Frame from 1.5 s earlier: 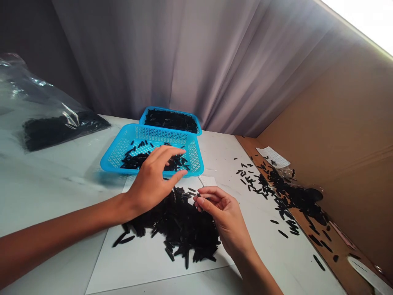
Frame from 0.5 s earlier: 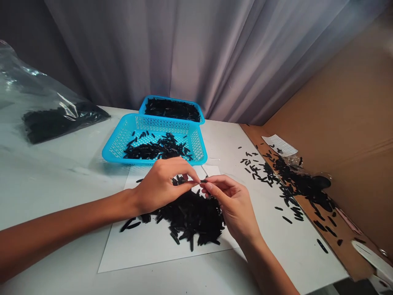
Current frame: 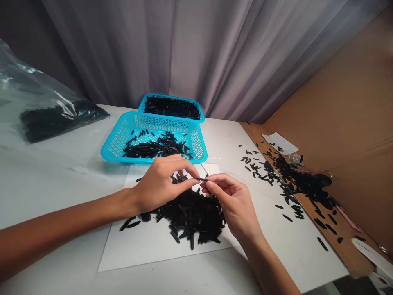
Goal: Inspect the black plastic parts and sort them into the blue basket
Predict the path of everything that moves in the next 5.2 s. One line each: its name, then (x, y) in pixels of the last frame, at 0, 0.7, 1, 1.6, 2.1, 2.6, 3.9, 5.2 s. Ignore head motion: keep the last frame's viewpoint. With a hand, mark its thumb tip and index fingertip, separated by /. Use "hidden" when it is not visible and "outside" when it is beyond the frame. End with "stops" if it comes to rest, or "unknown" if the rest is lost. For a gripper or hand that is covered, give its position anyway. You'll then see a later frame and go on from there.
left hand: (198, 179)/(198, 180) (201, 183)/(199, 185) (189, 158)/(186, 133) (198, 180)/(199, 182) (198, 180)/(200, 181) (197, 180)/(198, 183) (200, 185)/(202, 178) (196, 176)/(195, 176)
right hand: (206, 182)/(206, 183) (206, 182)/(206, 180) (207, 179)/(207, 178) (207, 178)/(208, 175) (205, 183)/(208, 178) (205, 184)/(210, 179) (206, 179)/(205, 176) (204, 178)/(199, 188)

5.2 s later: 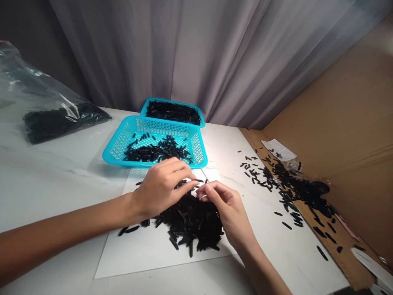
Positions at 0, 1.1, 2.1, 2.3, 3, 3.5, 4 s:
small black plastic part: hidden hidden (201, 191) (197, 188) (201, 188) (200, 189) (200, 183)
left hand: (197, 181)/(195, 181) (189, 199)/(189, 194) (197, 186)/(200, 187) (197, 188)/(200, 189) (195, 189)/(199, 192) (196, 192)/(198, 196) (196, 182)/(199, 185)
right hand: (204, 184)/(199, 193) (187, 204)/(186, 195) (202, 188)/(199, 184) (200, 189)/(197, 187) (200, 188)/(199, 188) (198, 189)/(198, 190) (201, 188)/(203, 180)

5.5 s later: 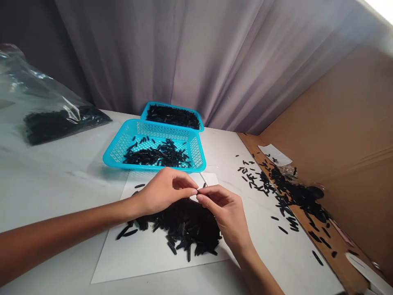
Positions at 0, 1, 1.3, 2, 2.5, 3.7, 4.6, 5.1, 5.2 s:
left hand: (198, 192)/(200, 192) (199, 189)/(197, 191) (199, 187)/(197, 191) (199, 187)/(199, 185) (198, 187)/(198, 186) (197, 185)/(197, 182) (197, 186)/(198, 183) (200, 192)/(201, 188) (199, 191)/(201, 189)

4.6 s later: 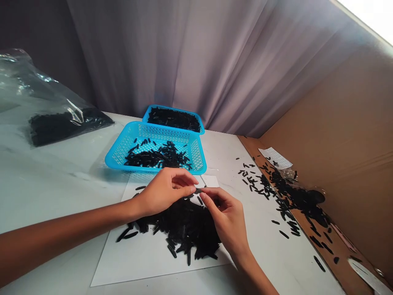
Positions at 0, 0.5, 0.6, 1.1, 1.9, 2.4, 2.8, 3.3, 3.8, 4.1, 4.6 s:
left hand: (197, 188)/(198, 186) (200, 194)/(201, 191) (199, 193)/(201, 191) (199, 192)/(200, 192) (200, 190)/(202, 192) (199, 189)/(201, 192) (200, 196)/(202, 191) (200, 196)/(203, 195) (198, 195)/(203, 191) stops
right hand: (202, 192)/(199, 192) (202, 192)/(200, 192) (201, 192)/(199, 192) (202, 192)/(199, 193) (202, 193)/(198, 192) (198, 197)/(194, 197) (196, 197)/(194, 199) (197, 198)/(196, 202) (198, 196)/(196, 195) (197, 196)/(198, 197) (197, 197)/(197, 200)

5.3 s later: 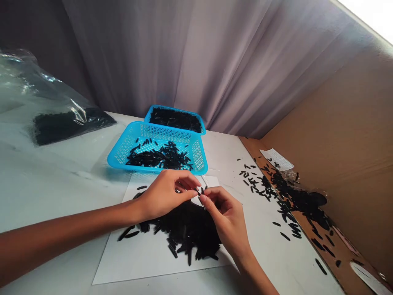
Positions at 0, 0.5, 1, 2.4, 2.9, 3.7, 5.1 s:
right hand: (201, 195)/(201, 197) (198, 197)/(197, 200) (197, 198)/(196, 202) (199, 197)/(198, 198) (198, 197)/(196, 197) (200, 197)/(192, 194) (199, 197)/(194, 197)

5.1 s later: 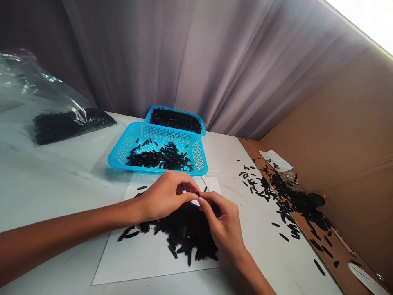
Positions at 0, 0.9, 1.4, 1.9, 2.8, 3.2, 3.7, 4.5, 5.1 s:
small black plastic part: (199, 195) (203, 202) (202, 197) (202, 198) (202, 198) (204, 194) (203, 194) (202, 195) (202, 205)
left hand: (198, 194)/(201, 196) (202, 201)/(205, 204) (203, 199)/(207, 194) (198, 198)/(205, 193) (199, 198)/(205, 192) (201, 196)/(204, 194) (198, 195)/(201, 198) (199, 191)/(203, 193) (199, 202)/(208, 196)
right hand: (200, 199)/(194, 199) (204, 201)/(203, 212) (204, 199)/(205, 208) (201, 199)/(202, 202) (202, 195)/(202, 202) (202, 196)/(204, 199) (204, 193)/(205, 202) (207, 192)/(204, 208) (213, 191)/(199, 182)

